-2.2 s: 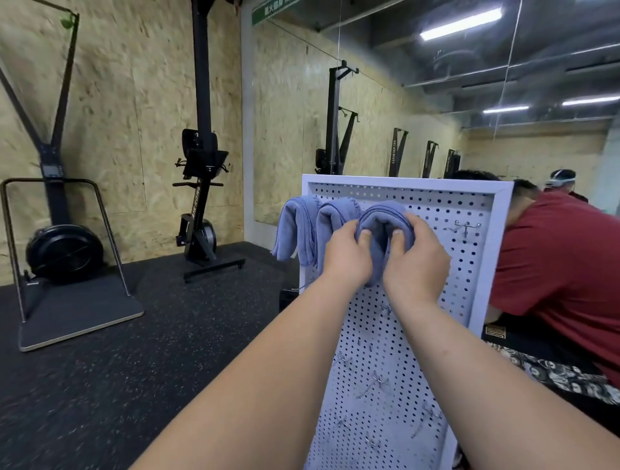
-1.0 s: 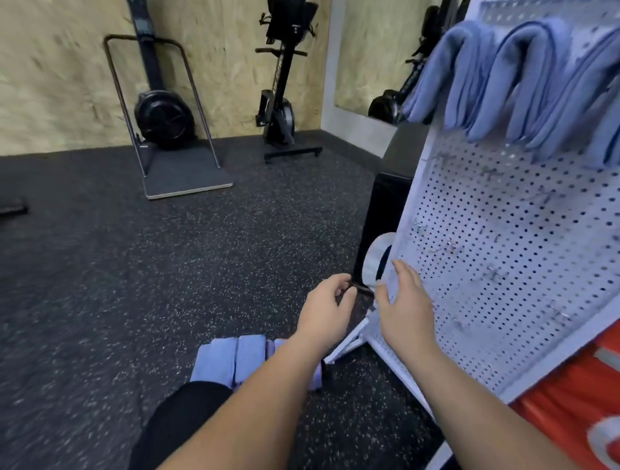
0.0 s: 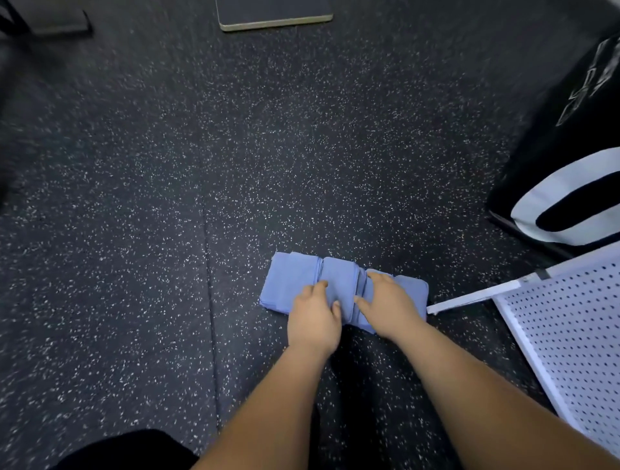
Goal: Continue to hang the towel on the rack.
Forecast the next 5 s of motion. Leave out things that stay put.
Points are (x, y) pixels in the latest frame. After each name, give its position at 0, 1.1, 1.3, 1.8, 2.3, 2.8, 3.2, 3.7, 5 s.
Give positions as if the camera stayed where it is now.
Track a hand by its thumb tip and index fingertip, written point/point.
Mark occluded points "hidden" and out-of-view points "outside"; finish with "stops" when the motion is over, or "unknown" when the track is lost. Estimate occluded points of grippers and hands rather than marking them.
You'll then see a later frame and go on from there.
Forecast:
folded blue towel: (339, 279) (358, 293) (379, 301) (587, 348) hidden hidden hidden hidden hidden
left hand: (335, 300)/(324, 282) (349, 291)/(347, 283) (373, 293)/(378, 296) (599, 349)/outside unknown
right hand: (356, 296)/(369, 271) (359, 304)/(370, 279) (384, 312)/(392, 285) outside unknown

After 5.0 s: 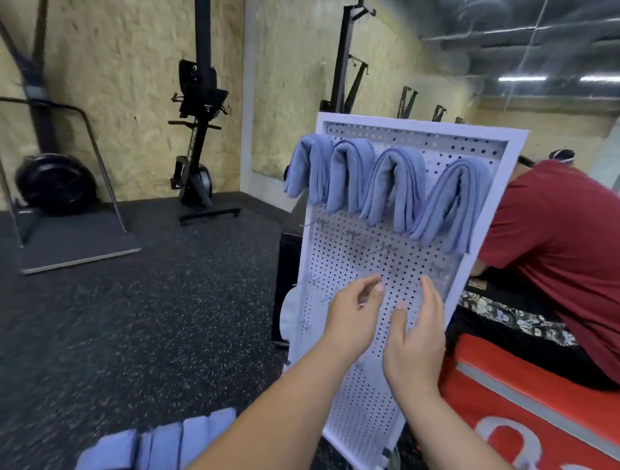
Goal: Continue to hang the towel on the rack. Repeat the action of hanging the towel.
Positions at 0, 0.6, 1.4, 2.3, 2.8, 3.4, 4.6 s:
folded blue towel: (116, 450) (116, 450) (116, 450) (105, 435) (168, 371) (272, 264) (310, 241)
left hand: (382, 287)/(384, 280) (172, 449)/(163, 439) outside (87, 449)/(90, 444) (156, 363)/(167, 367) (250, 266)/(258, 254) (292, 252)/(297, 261)
right hand: (405, 301)/(425, 280) (220, 427)/(232, 401) (121, 460)/(130, 434) (101, 452)/(114, 428) (163, 380)/(168, 355) (284, 275)/(285, 259) (300, 258)/(313, 242)

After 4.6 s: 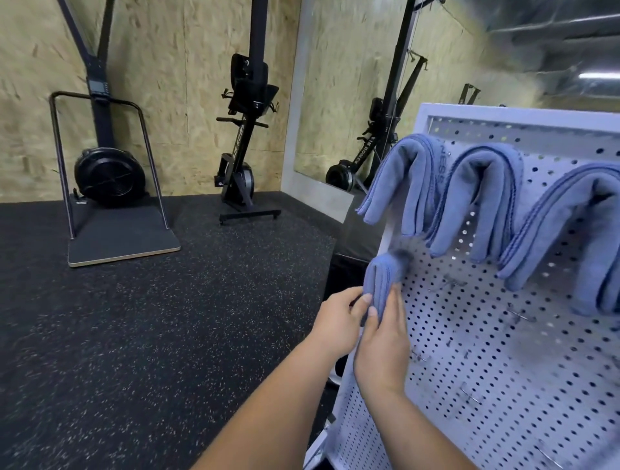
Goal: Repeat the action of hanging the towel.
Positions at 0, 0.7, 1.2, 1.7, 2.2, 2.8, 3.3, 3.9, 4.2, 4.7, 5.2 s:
folded blue towel: outside outside outside outside outside outside outside (319, 434) (370, 380) (430, 306) (432, 287)
left hand: (366, 296)/(373, 310) outside/(237, 468) outside outside outside outside outside (312, 430)/(315, 434) (354, 391)/(368, 401) (405, 305)/(412, 296) (410, 281)/(416, 288)
right hand: (377, 307)/(395, 284) (280, 469)/(299, 437) outside outside outside/(254, 461) outside outside (323, 445)/(333, 403) (394, 405)/(392, 373) (461, 335)/(461, 304) (459, 311)/(465, 287)

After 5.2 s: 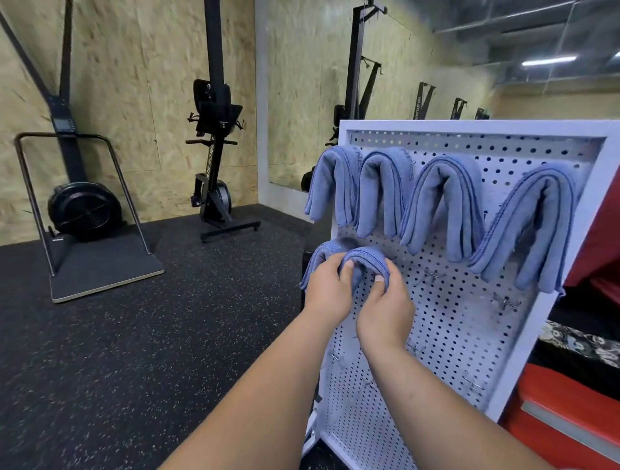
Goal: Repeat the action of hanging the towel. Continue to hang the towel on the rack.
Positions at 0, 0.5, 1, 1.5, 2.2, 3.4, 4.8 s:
folded blue towel: (366, 263) (371, 270) (370, 279) stops
folded blue towel: outside outside outside outside outside outside (355, 339)
left hand: (347, 260)/(354, 265) (357, 277)/(361, 290) (346, 318)/(353, 325) (276, 433)/(276, 428) outside outside (337, 344)/(342, 334)
right hand: (386, 277)/(390, 259) (380, 290)/(387, 271) (363, 334)/(381, 312) (309, 423)/(316, 399) outside/(252, 466) outside/(234, 468) (375, 351)/(377, 331)

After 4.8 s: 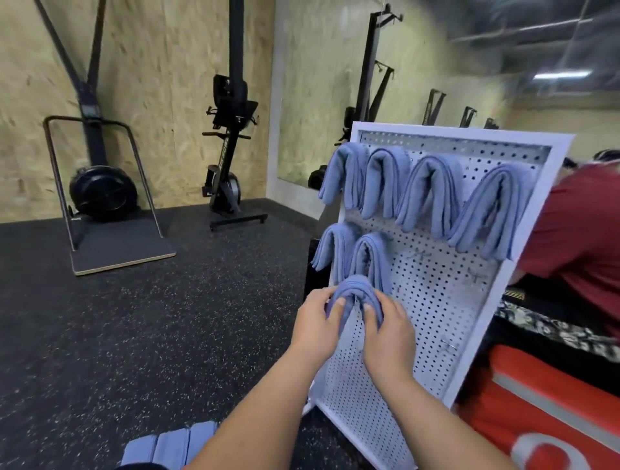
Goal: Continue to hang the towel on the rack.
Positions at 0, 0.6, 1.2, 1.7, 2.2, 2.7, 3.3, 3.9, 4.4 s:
folded blue towel: (355, 295) (401, 249) (411, 262) (406, 270) stops
folded blue towel: (201, 438) (201, 438) (201, 438) (201, 438) (201, 438) (201, 438) (201, 438) (204, 447) (201, 425)
left hand: (341, 297)/(344, 291) (382, 248)/(388, 245) (395, 262)/(399, 261) (385, 298)/(390, 304) (307, 377)/(307, 382) (236, 447)/(229, 449) (197, 452)/(184, 452) (196, 464)/(181, 459) (194, 439)/(195, 430)
right hand: (370, 304)/(372, 291) (419, 265)/(423, 249) (425, 277)/(429, 262) (398, 315)/(415, 300) (320, 375)/(336, 354) (260, 437)/(276, 420) (217, 441)/(227, 424) (208, 440)/(212, 423) (212, 435)/(210, 417)

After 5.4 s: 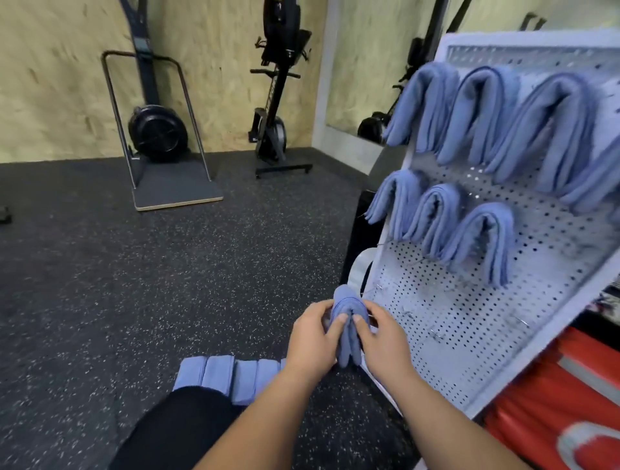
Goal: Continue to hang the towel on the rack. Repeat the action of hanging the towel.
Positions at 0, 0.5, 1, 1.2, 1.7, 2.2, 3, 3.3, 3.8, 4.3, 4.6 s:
folded blue towel: (348, 318) (469, 290) (572, 245) (580, 246) (559, 250) (556, 273) (563, 275) (563, 275) hidden hidden hidden
left hand: (344, 313)/(340, 302) (459, 287)/(464, 284) (550, 236)/(560, 225) (562, 234)/(569, 229) (544, 238)/(549, 238) (531, 281)/(537, 299) (364, 370)/(362, 358) (302, 384)/(294, 373) (242, 393)/(236, 388) (214, 382)/(202, 378) (211, 387)/(199, 379)
right hand: (357, 315)/(354, 301) (486, 307)/(488, 296) (603, 271)/(605, 258) (610, 267)/(613, 254) (585, 266)/(595, 253) (542, 305)/(571, 289) (392, 371)/(401, 357) (335, 384)/(346, 372) (270, 382)/(282, 370) (231, 371)/(239, 357) (225, 369)/(230, 351)

